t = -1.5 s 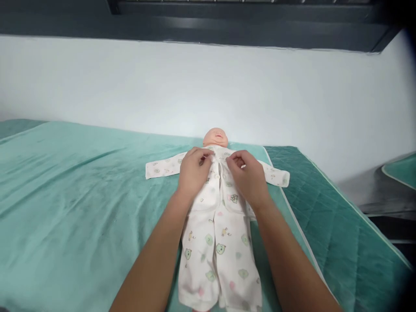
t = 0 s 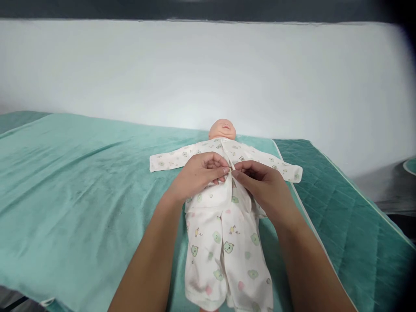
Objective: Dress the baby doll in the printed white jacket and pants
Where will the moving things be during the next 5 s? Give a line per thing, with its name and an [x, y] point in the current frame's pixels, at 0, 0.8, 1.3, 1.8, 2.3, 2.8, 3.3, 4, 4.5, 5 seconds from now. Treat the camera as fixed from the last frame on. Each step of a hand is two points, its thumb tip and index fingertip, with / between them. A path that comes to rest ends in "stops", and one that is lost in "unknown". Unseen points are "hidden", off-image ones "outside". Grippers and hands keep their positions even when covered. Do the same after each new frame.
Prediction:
left hand: [232, 170]/[230, 171] [236, 170]/[231, 168] [227, 170]/[228, 177] [228, 167]/[219, 182] [221, 153]/[216, 167] [178, 163]/[183, 151] [158, 169]/[157, 153] [148, 173]/[152, 159] [150, 172]/[153, 159] [152, 172]/[154, 160]
right hand: [234, 171]/[233, 171] [229, 180]/[229, 172] [235, 174]/[233, 172] [236, 178]/[232, 174] [241, 170]/[237, 167] [239, 180]/[244, 157] [294, 174]/[299, 165] [294, 170]/[293, 159] [297, 174]/[295, 166] [267, 220]/[259, 215]

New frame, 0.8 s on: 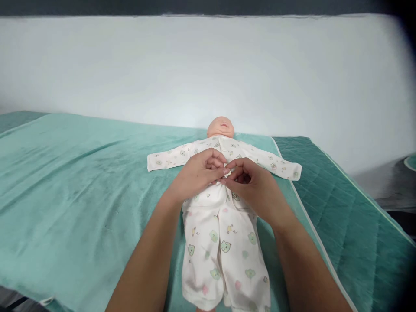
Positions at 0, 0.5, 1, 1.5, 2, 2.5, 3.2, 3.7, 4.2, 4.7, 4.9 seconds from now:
white printed baby jacket: [223, 165] [224, 167] [224, 169] [223, 170] [220, 171] [221, 173] [221, 171] [222, 170] [222, 171] [223, 172] [225, 181]
white printed baby pants: [223, 254] [223, 254] [223, 254] [223, 254] [223, 254] [223, 254] [223, 254] [223, 254] [223, 254] [219, 242] [218, 242]
left hand: [232, 168]/[228, 167] [224, 168]/[225, 176] [224, 165]/[216, 181] [217, 151]/[212, 166] [176, 162]/[180, 150] [155, 168]/[155, 152] [146, 172]/[149, 158] [148, 172]/[150, 159] [150, 171]/[152, 159] [148, 171]/[149, 157] [161, 200]/[164, 189]
right hand: [226, 178]/[226, 170] [232, 172]/[230, 171] [233, 176]/[229, 173] [238, 168]/[234, 166] [236, 179]/[241, 155] [293, 172]/[298, 163] [293, 168]/[292, 157] [296, 172]/[294, 163] [265, 219]/[257, 214] outside/[220, 292] [232, 300]/[221, 293]

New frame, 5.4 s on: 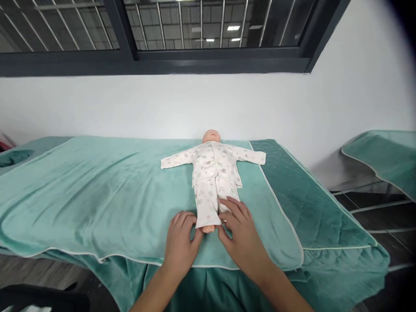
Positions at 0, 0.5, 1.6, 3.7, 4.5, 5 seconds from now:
white printed baby jacket: [215, 162] [215, 162] [215, 162] [214, 153] [214, 159] [214, 158]
left hand: [200, 225]/[201, 225] [215, 237]/[219, 225] [206, 239]/[217, 221] [204, 153]/[203, 153] [177, 167]/[171, 158] [166, 161]/[170, 154]
right hand: [223, 223]/[218, 223] [248, 229]/[242, 214] [246, 238]/[243, 227] unknown

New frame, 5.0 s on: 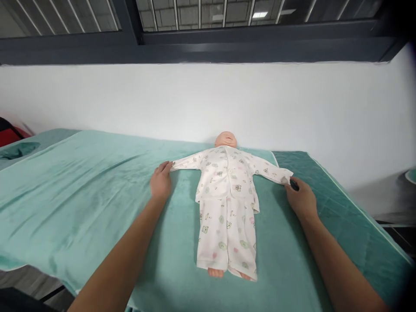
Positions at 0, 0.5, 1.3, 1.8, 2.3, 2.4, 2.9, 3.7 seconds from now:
left hand: [167, 171]/[172, 162] [172, 171]/[172, 163] [171, 168]/[169, 162] [168, 169]/[171, 166] [167, 170]/[170, 166] [169, 169]/[171, 167] [170, 168]/[171, 163] [169, 167]/[165, 159]
right hand: [285, 182]/[287, 177] [282, 183]/[283, 177] [282, 184]/[283, 178] [283, 184]/[283, 178] [285, 184]/[284, 178] [285, 184]/[283, 177] [285, 183]/[283, 178] [291, 174]/[293, 168]

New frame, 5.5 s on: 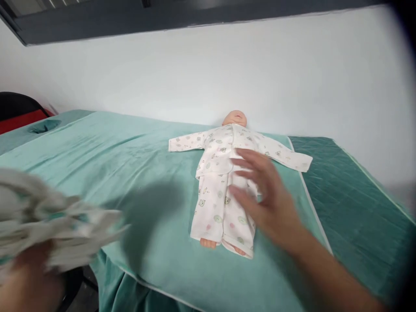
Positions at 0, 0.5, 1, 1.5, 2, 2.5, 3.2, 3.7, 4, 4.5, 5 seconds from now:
white garment with teal prints: hidden [290, 163] [323, 211] [326, 212] stops
right hand: [234, 190]/[241, 156] [296, 159]/[301, 140] [310, 207]/[338, 181] [241, 117]/[238, 116] [235, 128]/[231, 126] [236, 128]/[230, 126] [240, 137]/[235, 132] [239, 143]/[234, 134] stops

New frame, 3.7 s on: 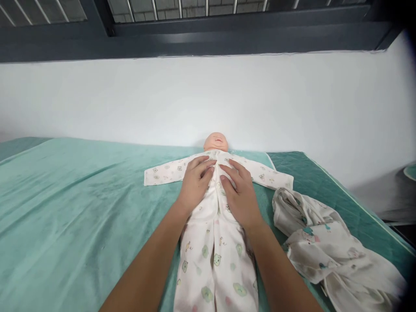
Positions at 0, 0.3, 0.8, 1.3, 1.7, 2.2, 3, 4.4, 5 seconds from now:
left hand: [212, 168]/[218, 162] [212, 168]/[218, 162] [211, 168]/[219, 162] [212, 168]/[220, 162] [211, 168]/[220, 161] [211, 170]/[223, 164] [217, 182]/[218, 185] [219, 184]/[220, 189] [218, 184]/[223, 186]
right hand: [226, 177]/[219, 166] [224, 177]/[217, 166] [222, 179]/[216, 167] [223, 178]/[217, 165] [224, 178]/[219, 167] [226, 177]/[224, 168] [225, 182]/[225, 182] [225, 183]/[223, 185] [222, 183]/[221, 183]

